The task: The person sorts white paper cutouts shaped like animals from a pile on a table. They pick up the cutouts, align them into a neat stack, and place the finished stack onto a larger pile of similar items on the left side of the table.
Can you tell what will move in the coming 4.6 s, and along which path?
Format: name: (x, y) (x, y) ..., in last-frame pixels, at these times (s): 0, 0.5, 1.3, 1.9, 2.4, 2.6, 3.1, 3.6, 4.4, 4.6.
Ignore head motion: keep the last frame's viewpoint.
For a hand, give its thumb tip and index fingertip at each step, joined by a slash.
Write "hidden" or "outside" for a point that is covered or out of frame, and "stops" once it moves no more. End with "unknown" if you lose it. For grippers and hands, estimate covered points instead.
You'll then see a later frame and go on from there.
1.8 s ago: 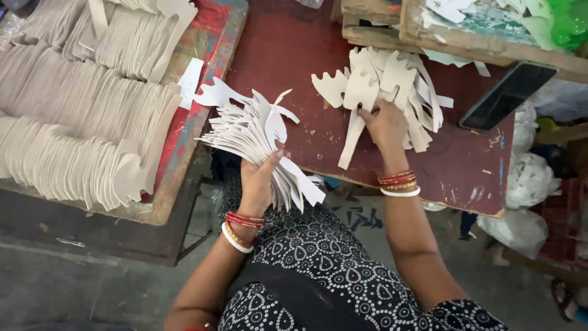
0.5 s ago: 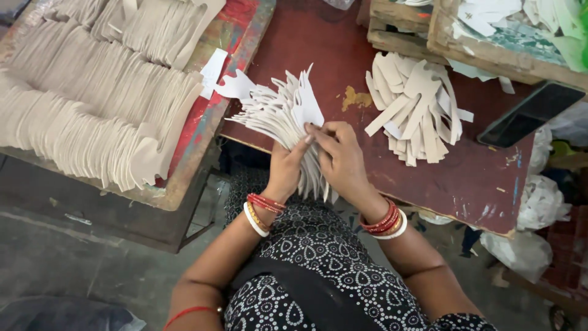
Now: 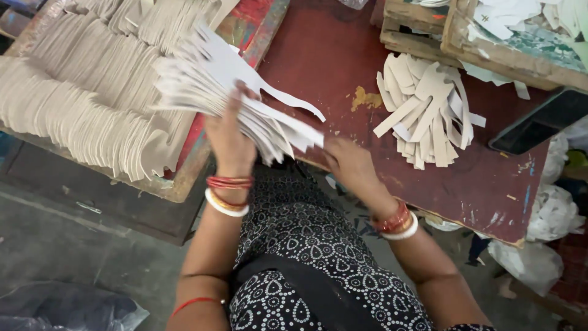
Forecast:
stack of paper cutouts: (225, 97) (210, 77) (296, 118) (299, 117) (305, 127) (308, 125) (316, 125) (318, 119) (315, 116) (320, 116)
single white paper cutout: (285, 97) (322, 48) (338, 58) stops
left hand: (238, 93)/(234, 84) (258, 111)/(258, 94) (304, 138)/(303, 96) (307, 129)/(306, 113) (320, 139)/(313, 114) (317, 136)/(317, 112) (307, 153)/(299, 107) (304, 139)/(293, 87) (330, 150)/(327, 90) (329, 140)/(325, 105)
right hand: (328, 156)/(323, 147) (333, 70)/(339, 55) (335, 141)/(331, 108) (337, 132)/(334, 106) (343, 140)/(345, 102) (350, 143)/(352, 115) (361, 128)/(362, 110) (361, 126)/(363, 106) (359, 130)/(355, 109) (364, 130)/(362, 108)

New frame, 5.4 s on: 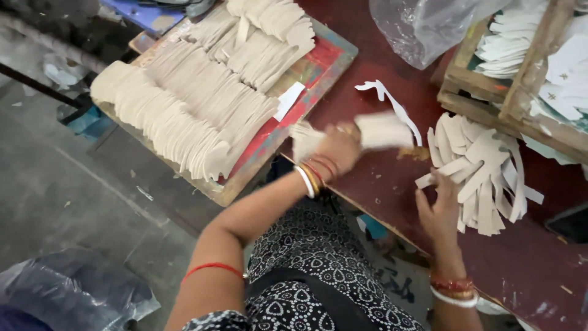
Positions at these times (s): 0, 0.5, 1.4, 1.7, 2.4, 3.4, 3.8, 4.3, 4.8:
stack of paper cutouts: (349, 136) (304, 42) (315, 33) (318, 34) hidden hidden hidden hidden hidden
loose pile of beige cutouts: (478, 171) (478, 171) (478, 171) (478, 171) (437, 166) stops
stack of paper cutouts: hidden hidden hidden hidden hidden (361, 153) (339, 162) (337, 164) (343, 170)
left hand: (362, 149)/(352, 135) (309, 56)/(293, 53) (320, 55)/(309, 21) (328, 66)/(316, 30) (393, 202)/(392, 175) (351, 157)/(370, 166) (336, 148)/(344, 159) (336, 157)/(340, 173) (348, 161)/(356, 171)
right hand: (418, 192)/(434, 171) (411, 205)/(416, 193) (405, 209)/(408, 201) (439, 197)/(439, 195) (411, 162)/(423, 163) (368, 178)/(370, 161) (351, 203)/(355, 187) (431, 160)/(443, 157) (402, 162)/(402, 168)

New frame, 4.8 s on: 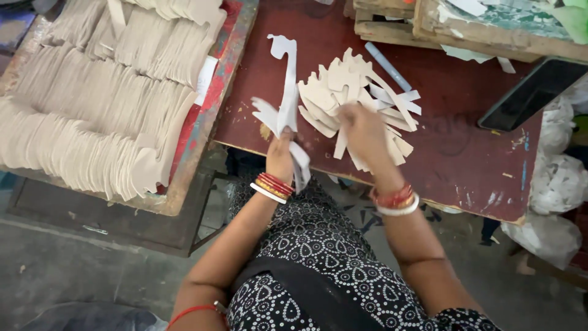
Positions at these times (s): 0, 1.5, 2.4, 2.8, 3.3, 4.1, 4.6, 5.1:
stack of paper cutouts: (285, 138) (298, 135) (291, 135) (274, 134) (282, 133) (283, 137) (288, 133) (287, 133)
left hand: (286, 128)/(299, 135) (301, 133)/(310, 143) (288, 130)/(301, 138) (270, 127)/(282, 141) (283, 132)/(291, 132) (284, 135)/(292, 141) (290, 128)/(297, 135) (294, 134)/(297, 138)
right hand: (336, 111)/(339, 117) (341, 122)/(343, 120) (307, 147)/(303, 145) (331, 107)/(342, 96) (302, 143)/(304, 141) (378, 70)/(386, 72) (304, 146)/(305, 142) (352, 69)/(349, 72)

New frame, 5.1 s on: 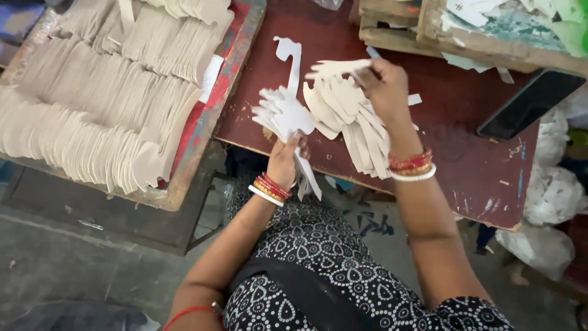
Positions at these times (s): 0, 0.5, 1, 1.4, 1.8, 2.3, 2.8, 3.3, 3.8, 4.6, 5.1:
stack of paper cutouts: (290, 131) (296, 132) (263, 127) (280, 127) (289, 129) (278, 129) (271, 126) (272, 129) (304, 135) (261, 127) (267, 130)
left hand: (297, 133)/(300, 136) (300, 142)/(309, 140) (263, 125)/(273, 129) (283, 130)/(291, 132) (296, 138)/(305, 135) (285, 133)/(293, 129) (275, 128)/(280, 129) (277, 129)/(282, 129) (310, 137)/(317, 132) (268, 123)/(270, 126) (277, 128)/(279, 127)
right hand: (357, 70)/(354, 74) (307, 143)/(314, 145) (378, 106)/(373, 96) (368, 109)/(367, 102) (326, 122)/(320, 123) (317, 142)/(317, 139) (376, 92)/(382, 87) (366, 112)/(373, 108) (318, 143)/(318, 138) (365, 99)/(375, 96) (357, 122)/(365, 117)

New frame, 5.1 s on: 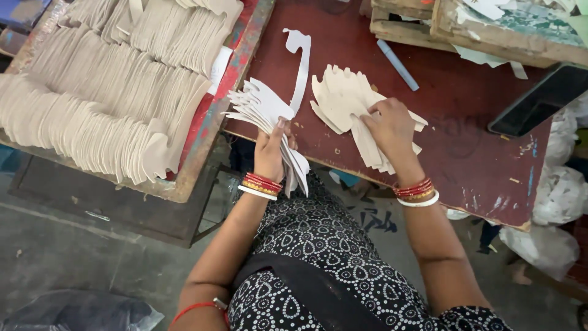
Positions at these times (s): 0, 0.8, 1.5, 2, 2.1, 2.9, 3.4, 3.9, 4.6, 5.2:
stack of paper cutouts: (272, 125) (280, 127) (290, 128) (294, 128) (295, 127) (283, 126) (284, 127) (290, 129) (280, 126) (283, 126)
left hand: (282, 123)/(284, 122) (284, 126)/(287, 127) (301, 132)/(305, 130) (304, 132)/(307, 132) (308, 131)/(312, 131) (297, 129)/(296, 126) (295, 131)/(294, 124) (298, 131)/(301, 122) (290, 129)/(289, 122) (294, 132)/(291, 124)
right hand: (363, 118)/(371, 113) (358, 105)/(368, 101) (355, 103)/(358, 100) (380, 89)/(391, 88) (374, 91)/(383, 90) (376, 90)/(379, 81) (385, 89)/(392, 83) (321, 141)/(316, 135) (355, 107)/(365, 96) (382, 100)/(388, 93)

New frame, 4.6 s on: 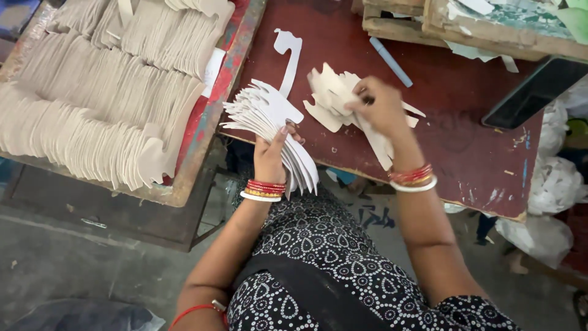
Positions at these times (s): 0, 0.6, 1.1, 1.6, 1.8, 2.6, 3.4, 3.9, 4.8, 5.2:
stack of paper cutouts: (274, 127) (277, 127) (288, 126) (279, 129) (280, 126) (279, 127) (283, 130) (281, 128) (283, 128) (275, 129)
left hand: (284, 129)/(283, 123) (288, 132)/(285, 124) (299, 132)/(296, 119) (294, 135)/(287, 124) (294, 135)/(288, 124) (293, 133)/(287, 121) (297, 139)/(289, 124) (295, 136)/(287, 123) (295, 135)/(286, 123) (291, 137)/(279, 120)
right hand: (348, 106)/(358, 94) (375, 98)/(381, 90) (314, 146)/(309, 137) (366, 90)/(371, 84) (359, 101)/(361, 88) (341, 119)/(345, 111) (342, 108)/(343, 108) (349, 100)/(352, 90) (307, 134)/(307, 124) (343, 123)/(349, 116)

